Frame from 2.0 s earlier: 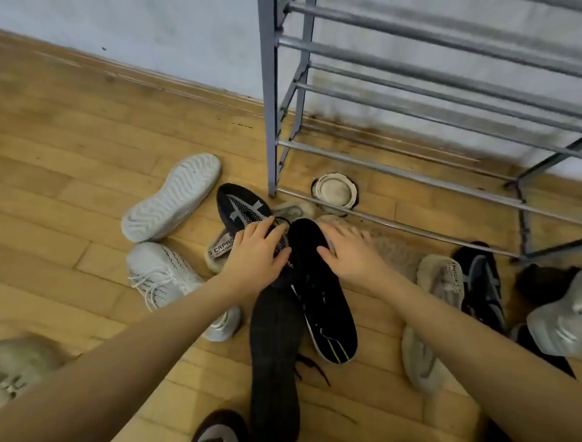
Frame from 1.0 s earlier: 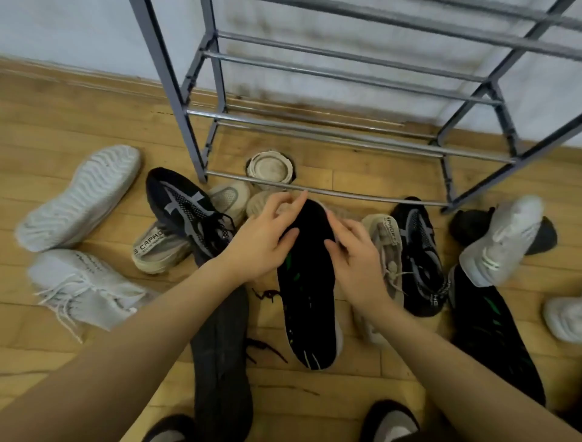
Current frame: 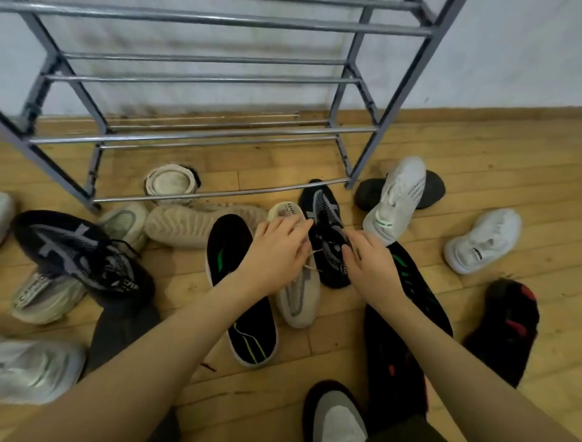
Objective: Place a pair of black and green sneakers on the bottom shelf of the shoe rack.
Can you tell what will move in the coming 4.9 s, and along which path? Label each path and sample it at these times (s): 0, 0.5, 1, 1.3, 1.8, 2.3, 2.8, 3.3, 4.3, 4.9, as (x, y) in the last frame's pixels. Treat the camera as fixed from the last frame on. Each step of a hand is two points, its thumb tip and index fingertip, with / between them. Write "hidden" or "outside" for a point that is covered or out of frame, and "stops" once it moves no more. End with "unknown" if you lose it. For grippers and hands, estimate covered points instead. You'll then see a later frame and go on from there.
black sneaker with green stripes: (241, 290) (241, 290) (241, 290) (241, 290) (241, 290) (241, 290) (241, 290) (241, 290) (239, 283) (227, 272)
black sneaker with green stripes: (418, 293) (418, 293) (418, 293) (398, 282) (410, 284) (423, 236) (287, 289) (296, 274) (294, 273) (284, 257)
white sneaker with green heel mark: (397, 200) (397, 200) (398, 194) (391, 190) stops
left hand: (308, 240)/(312, 214) (386, 249)/(394, 222) (379, 228)/(390, 202) (364, 216)/(370, 212) (375, 238)/(381, 221) (381, 187)/(393, 148) (241, 226)/(247, 183) (268, 224)/(274, 200) (291, 350)/(271, 299) (257, 338)/(258, 298)
right hand: (343, 245)/(344, 229) (401, 256)/(412, 242) (393, 252)/(404, 238) (390, 252)/(399, 238) (404, 244)/(399, 230) (429, 192)/(426, 168) (295, 218)/(288, 193) (299, 234)/(298, 215) (294, 340)/(292, 295) (276, 309)/(277, 272)

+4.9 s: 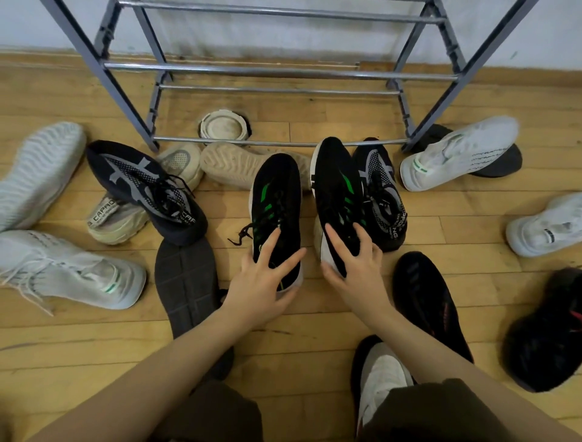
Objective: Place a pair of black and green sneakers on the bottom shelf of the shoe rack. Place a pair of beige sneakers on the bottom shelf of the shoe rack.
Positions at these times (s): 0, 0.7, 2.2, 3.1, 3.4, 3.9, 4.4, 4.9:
black sneaker with green stripes: (276, 219) (240, 170) (194, 93) stops
black sneaker with green stripes: (338, 208) (326, 177) (242, 91) stops
beige sneaker with yellow-green marking: (244, 167) (244, 167) (244, 167) (252, 168) (251, 179) (252, 197) (265, 227) (311, 257)
left hand: (301, 284)/(306, 247) (261, 230)/(266, 202) (208, 129)/(205, 105) (234, 173)/(217, 146) (234, 193)/(216, 161) (234, 208)/(215, 175) (248, 232)/(239, 204) (303, 236)/(293, 207)
right hand: (322, 260)/(327, 224) (313, 224)/(313, 194) (231, 129)/(242, 105) (253, 188)/(257, 151) (260, 202)/(255, 162) (265, 203)/(261, 177) (278, 219)/(278, 208) (328, 233)/(337, 208)

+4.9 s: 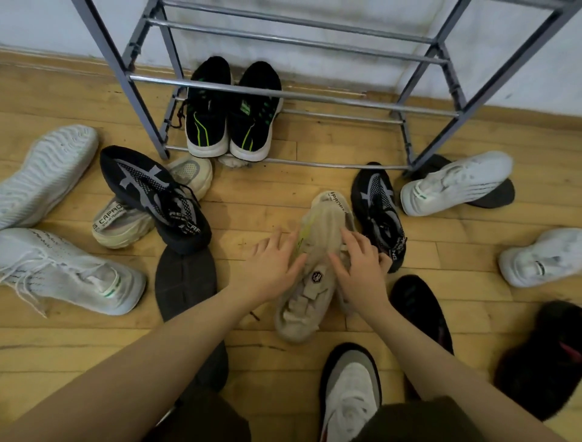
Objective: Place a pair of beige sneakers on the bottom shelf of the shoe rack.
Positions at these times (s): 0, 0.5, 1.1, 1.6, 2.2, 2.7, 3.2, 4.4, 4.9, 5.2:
beige sneaker with yellow-green marking: (312, 273) (310, 266) (258, 260) (276, 228) stops
black sneaker with gray pattern: (156, 199) (156, 199) (156, 199) (156, 199) (156, 199) (153, 192) (245, 216) (359, 253) stops
left hand: (306, 252)/(297, 223) (307, 237)/(302, 211) (245, 232)/(242, 207) (159, 234)/(153, 209) (141, 195)/(120, 168) (142, 198)/(117, 158) (237, 210)/(220, 169) (384, 208)/(386, 188) (375, 205)/(373, 181) (380, 204)/(375, 177)
right hand: (330, 252)/(340, 228) (327, 242)/(333, 212) (271, 235)/(274, 215) (200, 223)/(199, 202) (157, 196)/(163, 169) (166, 193)/(173, 160) (261, 207)/(261, 181) (405, 214)/(407, 206) (391, 211)/(394, 199) (397, 212)/(392, 209)

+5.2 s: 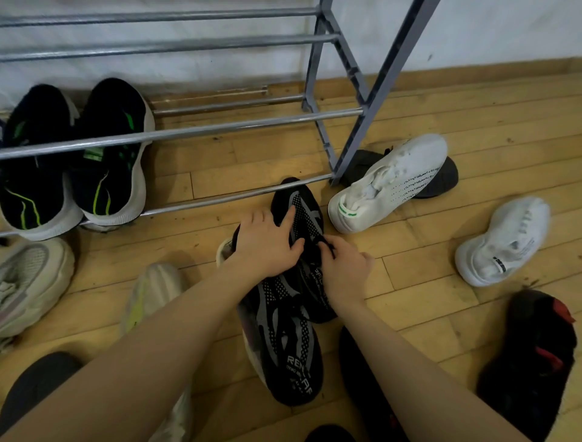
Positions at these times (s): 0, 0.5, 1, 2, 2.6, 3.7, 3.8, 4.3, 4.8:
black sneaker with gray pattern: (280, 321) (280, 321) (280, 321) (280, 321) (280, 321) (270, 327) (264, 328) (214, 303) (216, 299)
black sneaker with gray pattern: (307, 248) (317, 262) (326, 278) (320, 269) (138, 333) (163, 325) (153, 332) (96, 353) (115, 335)
left hand: (303, 235)/(292, 199) (314, 229)/(307, 197) (330, 235)/(326, 203) (304, 205)/(295, 132) (108, 271)/(86, 221) (230, 379)/(206, 317) (213, 384)/(188, 319) (153, 394)/(135, 345) (186, 383)/(169, 330)
right hand: (325, 239)/(322, 234) (336, 246)/(328, 243) (341, 265)/(344, 246) (348, 252)/(363, 204) (156, 309)/(154, 264) (253, 381)/(257, 331) (248, 378)/(251, 330) (208, 353)/(210, 309) (228, 366)/(218, 317)

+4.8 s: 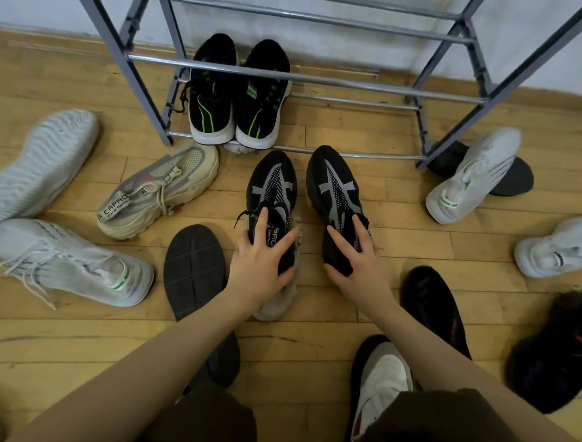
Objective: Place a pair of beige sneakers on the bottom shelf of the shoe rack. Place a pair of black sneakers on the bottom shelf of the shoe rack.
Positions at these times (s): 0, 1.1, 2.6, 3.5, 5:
black sneaker with gray pattern: (336, 210) (365, 102) (355, 108) stops
black sneaker with gray pattern: (272, 210) (311, 108) stops
black sneaker with orange marks: (198, 296) (198, 296) (198, 296) (198, 296) (230, 250)
left hand: (299, 263)/(298, 222) (327, 145)/(328, 120) (324, 146)/(327, 121) (192, 244)/(181, 217) (262, 215)/(259, 196)
right hand: (325, 265)/(330, 226) (352, 136)/(357, 112) (340, 148)/(342, 124) (223, 225)/(220, 207) (284, 197)/(279, 185)

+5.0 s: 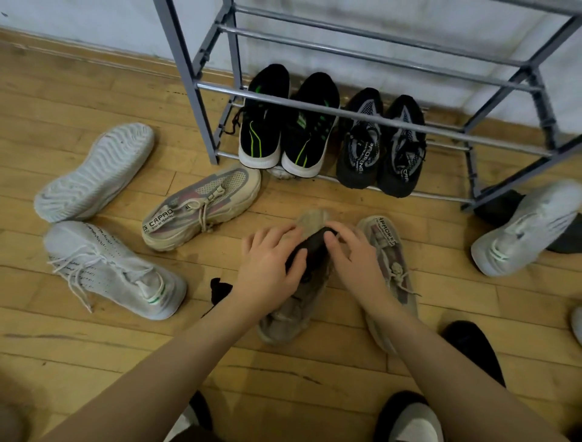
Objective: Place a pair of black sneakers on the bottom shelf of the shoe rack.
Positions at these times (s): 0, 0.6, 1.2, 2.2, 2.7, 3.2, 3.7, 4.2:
black sneaker with orange marks: (268, 283) (294, 312) (302, 286) (327, 260) stops
black sneaker with red heel tab: (473, 354) (473, 354) (473, 354) (473, 354) (473, 354) (498, 434) (512, 367) (449, 288)
left hand: (304, 250)/(301, 228) (333, 285)/(322, 242) (314, 243)/(307, 202) (395, 239)/(396, 216) (472, 336)/(470, 306) (467, 349)/(477, 314) (491, 291)/(515, 252) (442, 220)/(460, 180)
right hand: (326, 232)/(321, 218) (351, 275)/(354, 252) (346, 239)/(343, 206) (421, 249)/(410, 233) (495, 341)/(493, 322) (487, 348)/(485, 325) (525, 291)/(521, 263) (481, 221)/(484, 196)

